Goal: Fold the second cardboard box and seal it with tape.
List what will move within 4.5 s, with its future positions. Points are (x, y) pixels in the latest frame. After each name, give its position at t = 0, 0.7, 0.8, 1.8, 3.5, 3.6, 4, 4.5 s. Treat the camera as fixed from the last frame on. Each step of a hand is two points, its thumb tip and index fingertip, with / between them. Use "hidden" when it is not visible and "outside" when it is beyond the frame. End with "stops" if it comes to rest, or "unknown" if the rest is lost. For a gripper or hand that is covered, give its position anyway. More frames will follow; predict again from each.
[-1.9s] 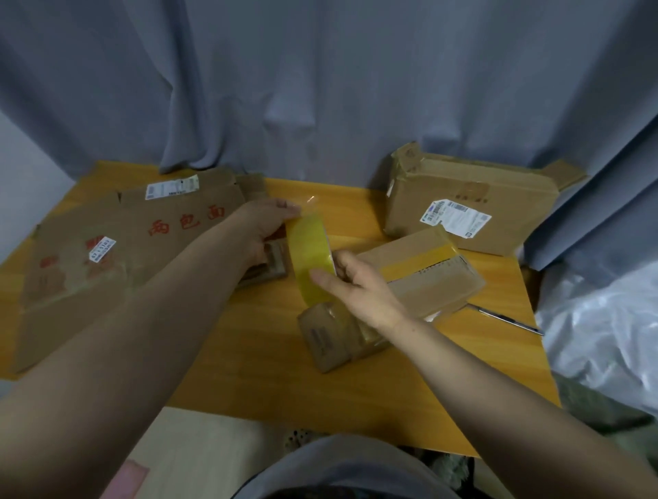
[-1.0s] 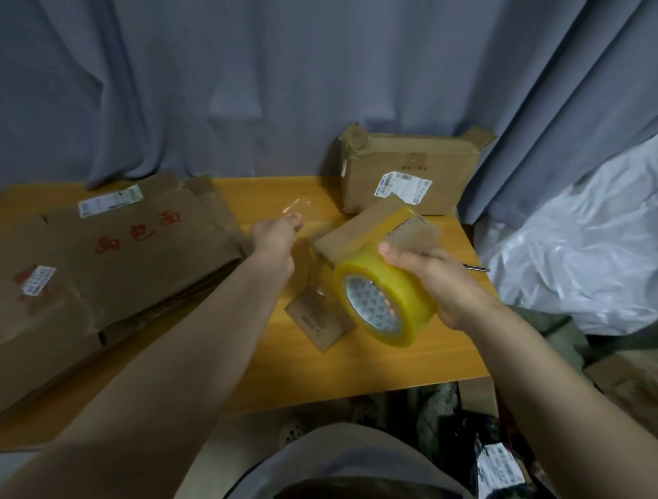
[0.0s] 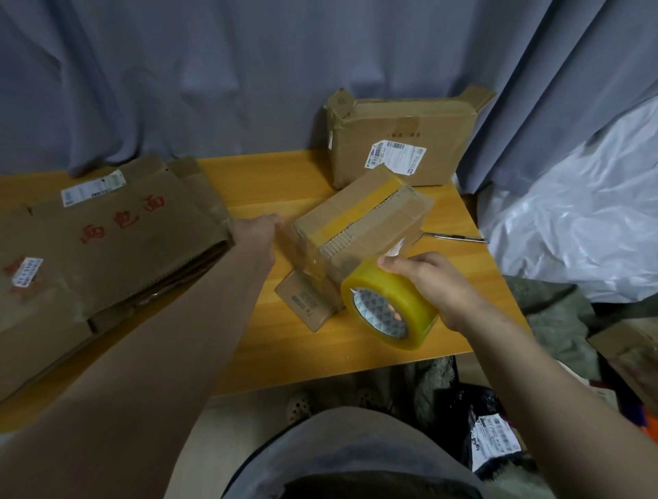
yellow packing tape roll: (389, 303) (388, 310) (386, 307) (374, 305) (334, 285) stops
small cardboard box with yellow tape stripe: (356, 235) (356, 235) (356, 235) (359, 232) (347, 206) stops
slim metal knife: (454, 238) (454, 238) (454, 238) (454, 238) (454, 238) (454, 238) (451, 229) (446, 218)
left hand: (278, 214)/(271, 218) (297, 210)/(290, 226) (302, 214)/(291, 227) (312, 214)/(314, 228) (319, 243)/(293, 186) unknown
right hand: (377, 254)/(397, 263) (374, 267)/(393, 278) (374, 267)/(393, 278) (362, 270)/(379, 300) (423, 243)/(428, 239) unknown

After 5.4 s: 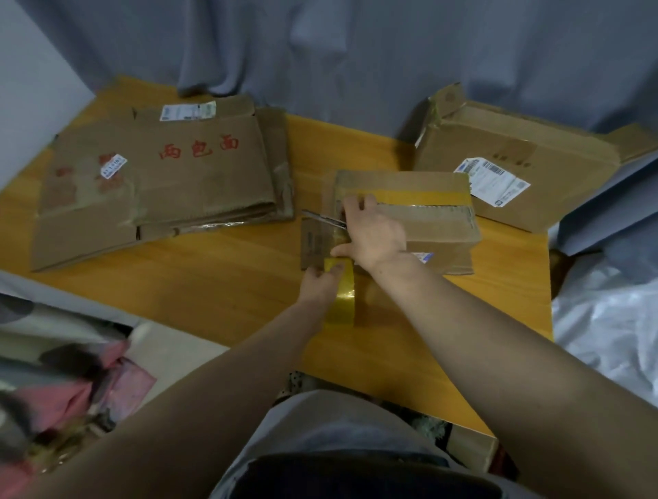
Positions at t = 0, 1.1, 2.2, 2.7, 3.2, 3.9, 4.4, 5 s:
yellow packing tape roll: (339, 292) (333, 298) (331, 304) (327, 307) (312, 310) (300, 313) (274, 307) (191, 291)
slim metal knife: (333, 221) (366, 242) (393, 308) stops
left hand: (344, 256)/(327, 261) (326, 254)/(328, 254) (324, 256)/(328, 255) (327, 259)/(329, 260) (316, 264)/(318, 259) (309, 288)/(307, 279) (294, 301)/(280, 277) (243, 279)/(228, 277)
right hand: (332, 248)/(346, 206) (372, 247)/(373, 257) (382, 268)/(388, 283) (342, 248)/(345, 198) (343, 258)/(354, 212) (315, 277)/(316, 272) (302, 257)/(302, 260) (280, 277)/(276, 285)

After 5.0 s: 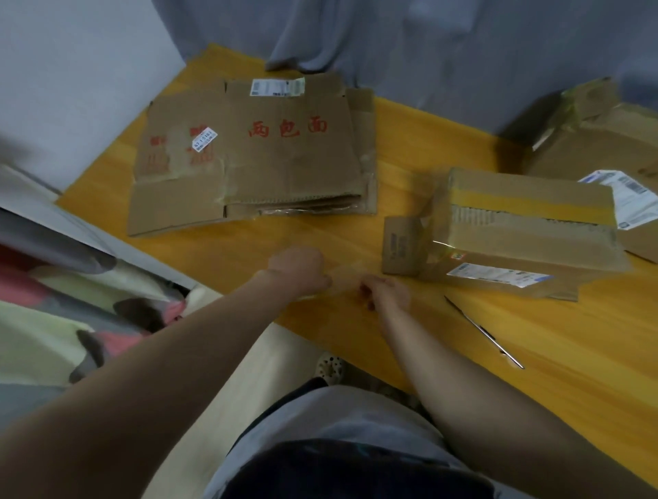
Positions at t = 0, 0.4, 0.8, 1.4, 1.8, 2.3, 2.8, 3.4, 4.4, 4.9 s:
yellow packing tape roll: (296, 288) (297, 268) (320, 274) (337, 277) stops
small cardboard box with yellow tape stripe: (522, 230) (522, 230) (522, 230) (517, 234) (516, 232) (465, 202) (463, 171) (470, 168) (473, 165) (471, 160)
left hand: (331, 275)/(313, 270) (359, 276)/(343, 274) (368, 255)/(357, 255) (473, 196)/(476, 171) (475, 201)/(455, 188) (427, 182)/(402, 184) (428, 180)/(427, 194) (412, 198)/(428, 157) (428, 207)/(419, 201) (459, 201)/(465, 179)
right hand: (364, 276)/(361, 286) (362, 277)/(366, 293) (367, 271)/(385, 295) (502, 225)/(504, 207) (502, 224)/(505, 206) (458, 222)/(487, 201) (510, 177)/(510, 172) (539, 216)/(526, 181) (496, 208)/(507, 209) (479, 191)/(468, 162)

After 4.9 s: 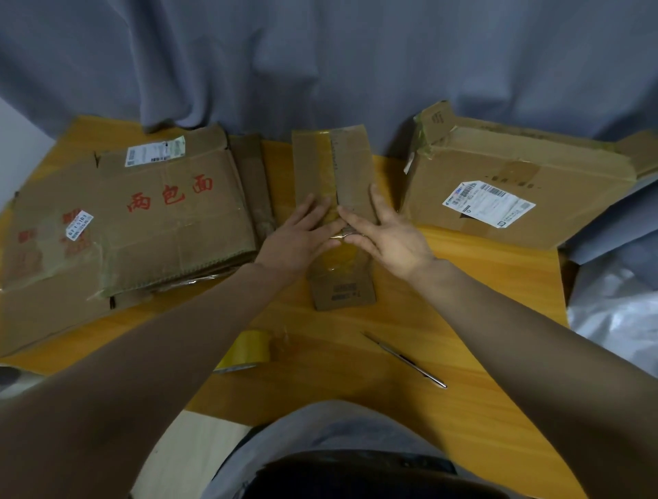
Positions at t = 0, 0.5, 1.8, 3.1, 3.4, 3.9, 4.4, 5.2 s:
small cardboard box with yellow tape stripe: (336, 206) (336, 205) (335, 206) (335, 201) (335, 203) (336, 198) (344, 213) (358, 223)
left hand: (338, 246)/(343, 219) (316, 244)/(325, 216) (343, 239)/(333, 231) (298, 243)/(329, 224) (322, 243)/(320, 224) (318, 225)/(299, 187) (307, 194)/(288, 184) (307, 171)/(290, 179)
right hand: (347, 237)/(338, 205) (374, 249)/(363, 212) (354, 237)/(357, 224) (367, 237)/(354, 213) (363, 245)/(354, 216) (370, 226)/(362, 196) (385, 204)/(402, 180) (373, 261)/(400, 209)

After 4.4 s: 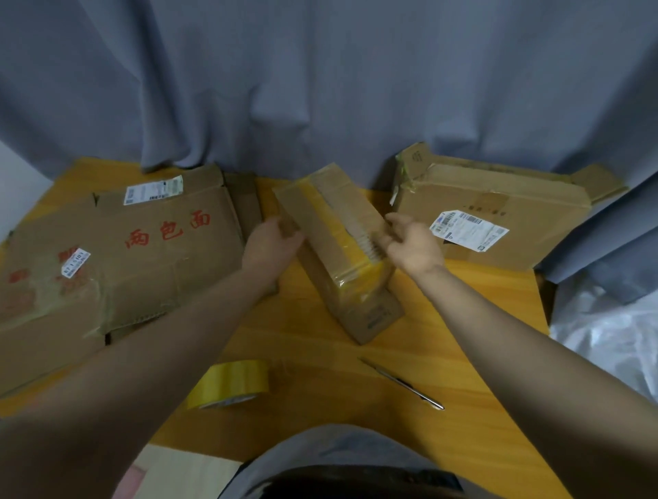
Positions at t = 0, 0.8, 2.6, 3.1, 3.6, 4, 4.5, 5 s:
yellow packing tape roll: (227, 385) (227, 385) (225, 390) (228, 386) (231, 383) (239, 415) (273, 435) (316, 396)
small cardboard box with yellow tape stripe: (337, 243) (351, 251) (321, 263) stops
left hand: (303, 226)/(284, 218) (302, 206)/(285, 213) (226, 415)/(227, 334) unknown
right hand: (375, 234)/(388, 212) (366, 286)/(388, 237) (281, 345)/(273, 369) unknown

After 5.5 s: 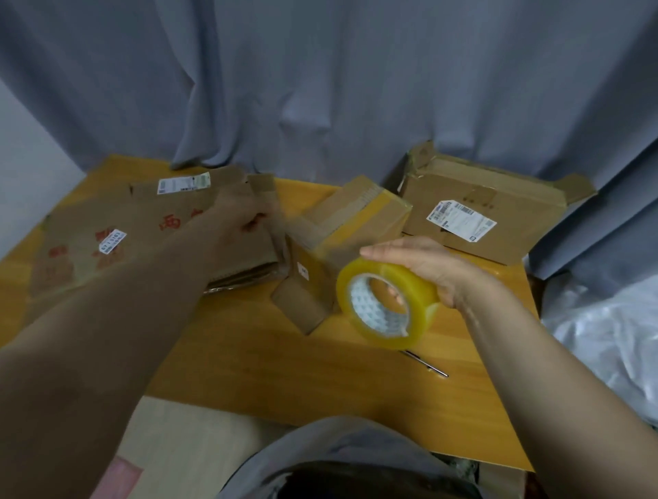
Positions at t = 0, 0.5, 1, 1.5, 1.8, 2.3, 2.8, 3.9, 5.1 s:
yellow packing tape roll: (387, 303) (386, 290) (382, 297) (377, 307) (374, 310) (370, 319) (359, 327) (337, 346) (348, 356)
small cardboard box with yellow tape stripe: (344, 237) (344, 237) (344, 237) (344, 237) (344, 237) (350, 237) (356, 237) (384, 265) (389, 263)
slim metal knife: (417, 359) (417, 359) (417, 359) (417, 359) (417, 359) (417, 359) hidden (464, 283) (333, 265)
left hand: (274, 209)/(265, 211) (278, 222)/(276, 227) (278, 224)/(279, 226) (284, 236)/(277, 240) (300, 218)/(265, 227) (349, 249)/(309, 228) (350, 288)/(309, 221) (346, 305)/(349, 223) (337, 311)/(327, 324)
right hand: (357, 254)/(361, 260) (353, 242)/(366, 257) (348, 246)/(363, 264) (346, 262)/(361, 274) (344, 266)/(360, 273) (348, 281)/(359, 286) (344, 296)/(352, 301) (442, 291)/(445, 295) (333, 303)/(328, 248)

